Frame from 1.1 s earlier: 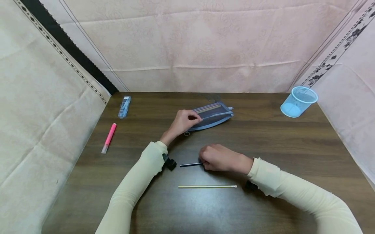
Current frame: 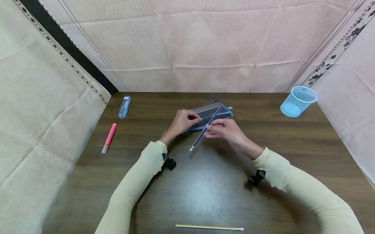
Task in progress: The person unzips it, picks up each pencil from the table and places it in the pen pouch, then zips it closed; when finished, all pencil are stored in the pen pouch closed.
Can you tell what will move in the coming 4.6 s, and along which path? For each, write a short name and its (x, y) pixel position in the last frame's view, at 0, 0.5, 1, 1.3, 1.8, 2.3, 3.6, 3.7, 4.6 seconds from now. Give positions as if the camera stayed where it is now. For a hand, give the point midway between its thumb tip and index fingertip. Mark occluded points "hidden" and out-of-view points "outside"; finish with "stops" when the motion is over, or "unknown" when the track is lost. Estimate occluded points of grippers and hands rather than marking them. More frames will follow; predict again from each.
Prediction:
dark pencil: (206, 128) (209, 128) (208, 124) (209, 121) (209, 122) (210, 119) hidden hidden hidden
left hand: (200, 119) (200, 119) (200, 120) (200, 120) (201, 120) (200, 120) (200, 121) (201, 121) (185, 129)
right hand: (205, 128) (209, 127) (209, 122) (209, 119) (206, 123) (207, 120) (208, 127) (207, 129) (206, 132)

